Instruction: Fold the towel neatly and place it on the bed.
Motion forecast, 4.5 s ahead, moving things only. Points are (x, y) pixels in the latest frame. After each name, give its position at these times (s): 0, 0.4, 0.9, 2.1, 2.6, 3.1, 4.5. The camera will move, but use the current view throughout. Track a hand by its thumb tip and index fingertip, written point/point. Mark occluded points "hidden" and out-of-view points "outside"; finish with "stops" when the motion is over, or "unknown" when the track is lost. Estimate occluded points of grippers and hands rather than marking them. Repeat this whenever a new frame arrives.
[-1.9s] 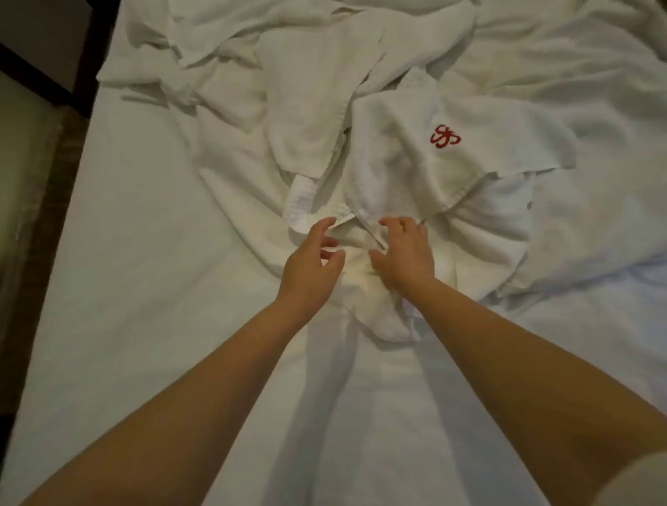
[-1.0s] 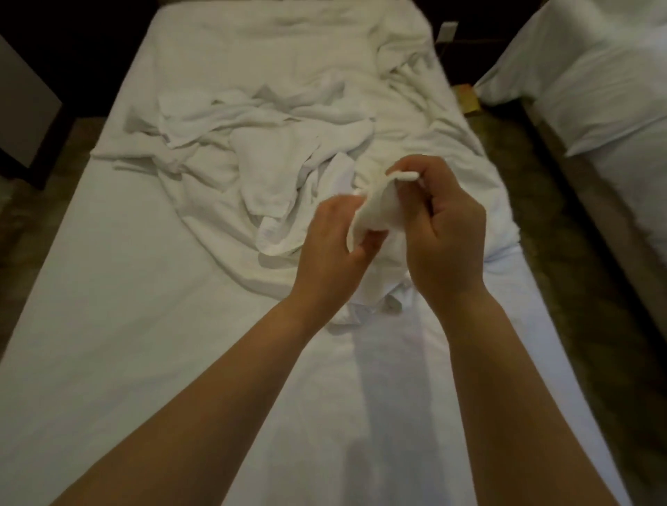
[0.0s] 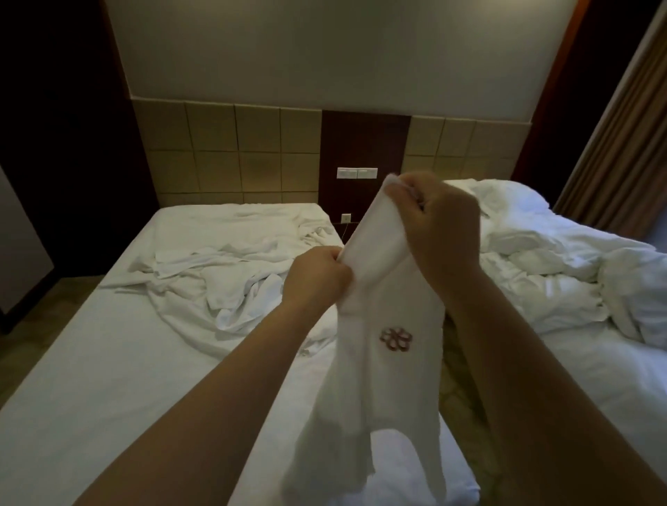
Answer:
white towel with red flower logo: (380, 349) (401, 368) (339, 387) (252, 431) (279, 424) (260, 381) (304, 368)
left hand: (339, 273)/(351, 277) (315, 309)/(322, 316) (365, 247)/(372, 264) (322, 296)/(321, 290) (274, 288)/(282, 267) (301, 289)/(314, 276) (199, 298)/(212, 296)
right hand: (390, 177)/(392, 184) (483, 96)/(475, 129) (372, 273)/(375, 237) (319, 299)/(319, 292) (295, 300)/(300, 289) (300, 281)/(303, 281) (393, 310)/(407, 306)

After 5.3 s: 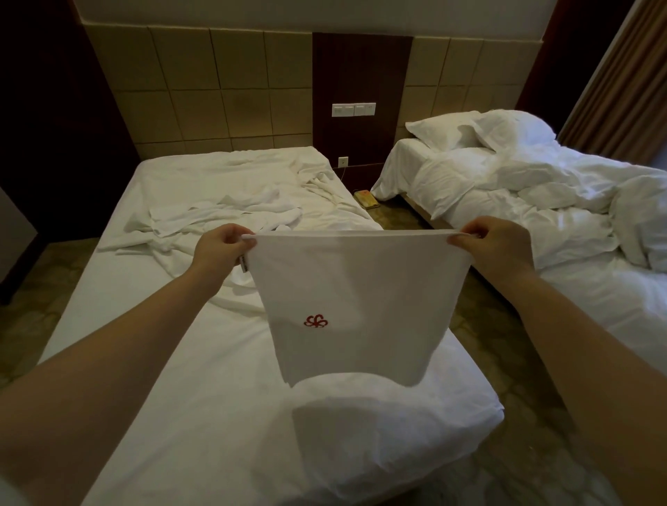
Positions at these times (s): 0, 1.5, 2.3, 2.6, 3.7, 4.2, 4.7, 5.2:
white towel with red flower logo: (354, 305) (367, 400) (367, 404) (370, 401) (357, 382) (342, 372) (337, 382) (359, 350)
left hand: (252, 243)/(253, 239) (285, 383)/(292, 379) (324, 331)/(319, 340) (319, 349)/(312, 360) (343, 351)/(344, 362) (322, 365)/(312, 365) (316, 390)/(300, 369) (351, 325)/(329, 311)
right hand: (448, 232)/(455, 232) (456, 444)/(456, 451) (432, 367)/(434, 372) (427, 384)/(432, 391) (380, 367)/(390, 359) (315, 374)/(317, 360) (328, 382)/(327, 361) (383, 329)/(400, 312)

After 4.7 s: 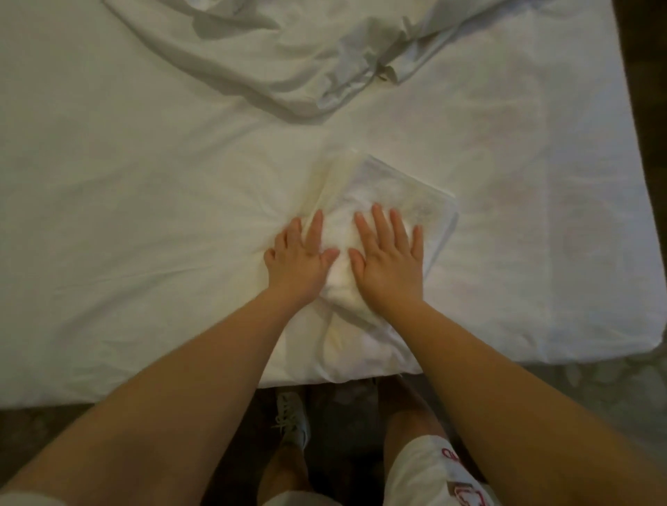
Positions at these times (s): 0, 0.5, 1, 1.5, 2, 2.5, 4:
white towel with red flower logo: (375, 230) (427, 192) (497, 126) (537, 124) stops
left hand: (333, 249)/(311, 209) (424, 153)/(379, 105) (492, 153)/(467, 97) (440, 85)/(428, 23) outside (101, 16)/outside unknown
right hand: (353, 247)/(359, 208) (501, 171)/(562, 130) (552, 133)/(571, 103) (526, 81)/(540, 48) outside (216, 18)/outside unknown

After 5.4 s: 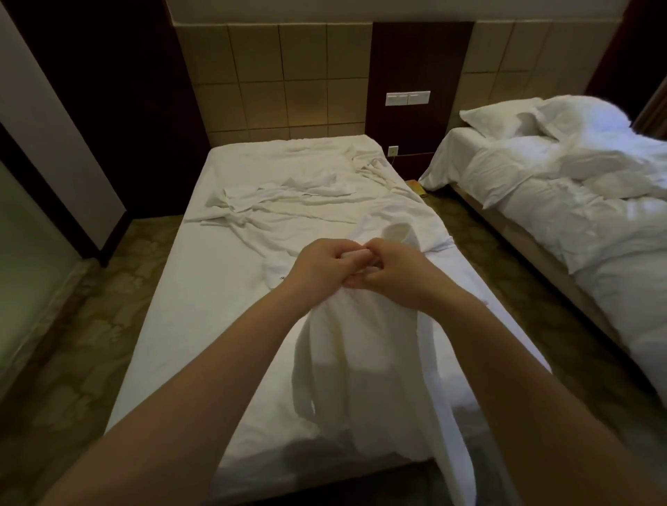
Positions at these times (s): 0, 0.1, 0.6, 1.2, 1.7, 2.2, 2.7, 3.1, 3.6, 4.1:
white waffle-textured towel: (370, 360) (358, 364) (369, 313) (345, 368) (346, 355) (392, 343) (403, 350) (400, 352) (400, 357) (372, 345)
left hand: (370, 250)/(374, 260) (357, 254)/(347, 256) (300, 293)/(291, 299) (351, 253)/(351, 262) (354, 235)/(365, 249) (433, 301)/(405, 256) (413, 280)/(421, 279) (412, 263)/(423, 268) (429, 279)/(428, 244) (390, 257)/(402, 262)
right hand: (341, 274)/(353, 258) (336, 269)/(355, 272) (457, 206)/(461, 227) (358, 289)/(358, 291) (347, 288)/(352, 286) (408, 232)/(405, 245) (417, 281)/(410, 274) (431, 278)/(431, 283) (431, 263)/(430, 260) (418, 295)/(413, 292)

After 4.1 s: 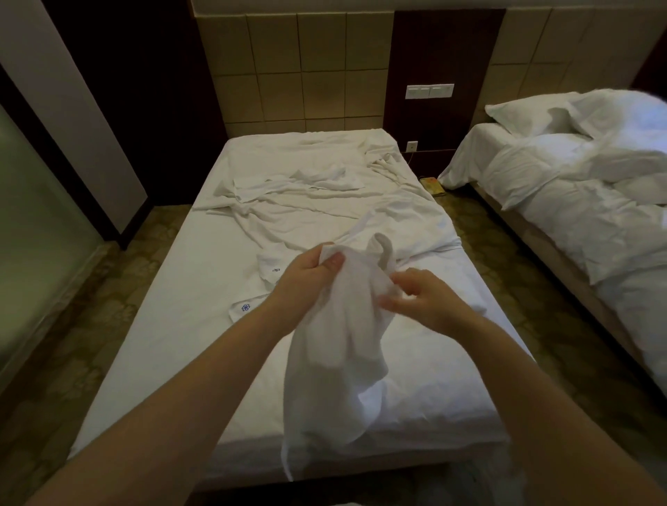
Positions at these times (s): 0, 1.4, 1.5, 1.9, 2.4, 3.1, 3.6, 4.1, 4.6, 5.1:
white waffle-textured towel: (339, 344) (214, 261) (214, 255) (251, 230) (311, 161) (297, 310) (303, 345) (324, 340) stops
left hand: (340, 252)/(351, 258) (150, 146)/(166, 153) (140, 148)/(155, 151) (163, 145)/(172, 147) (233, 95)/(234, 90) (215, 332)/(221, 325) (224, 356)/(230, 352) (269, 302)/(267, 303) (278, 296)/(279, 298) (318, 331)/(315, 321)
right hand: (371, 294)/(373, 291) (334, 274)/(337, 271) (345, 235)/(353, 236) (351, 136)/(359, 140) (393, 78)/(400, 81) (390, 340)/(392, 340) (384, 383)/(388, 383) (379, 307)/(382, 304) (385, 311)/(390, 308) (371, 339)/(384, 339)

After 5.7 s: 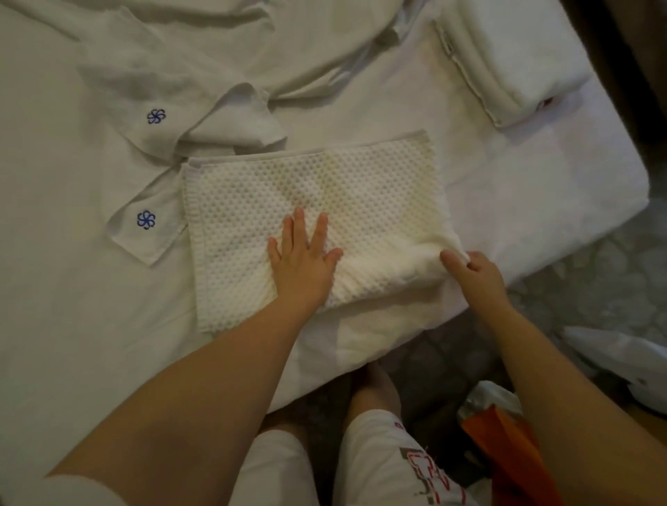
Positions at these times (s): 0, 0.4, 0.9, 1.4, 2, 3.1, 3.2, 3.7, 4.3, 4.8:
white waffle-textured towel: (318, 227) (319, 226) (293, 227) (232, 235) (321, 230) (253, 242) (256, 241) (250, 237) (348, 210) (596, 158)
left hand: (337, 246)/(319, 211) (336, 243)/(318, 211) (249, 193)/(280, 188) (231, 250)/(267, 248) (377, 296)/(364, 247) (226, 279)/(211, 261) (227, 280)/(212, 264) (215, 276)/(182, 259) (322, 196)/(289, 165) (573, 114)/(563, 92)
right hand: (443, 251)/(447, 259) (437, 255)/(445, 269) (331, 227)/(341, 212) (276, 256)/(294, 229) (418, 262)/(440, 259) (297, 290)/(319, 262) (308, 287)/(326, 258) (267, 238)/(275, 200) (386, 205)/(381, 195) (626, 159)/(615, 180)

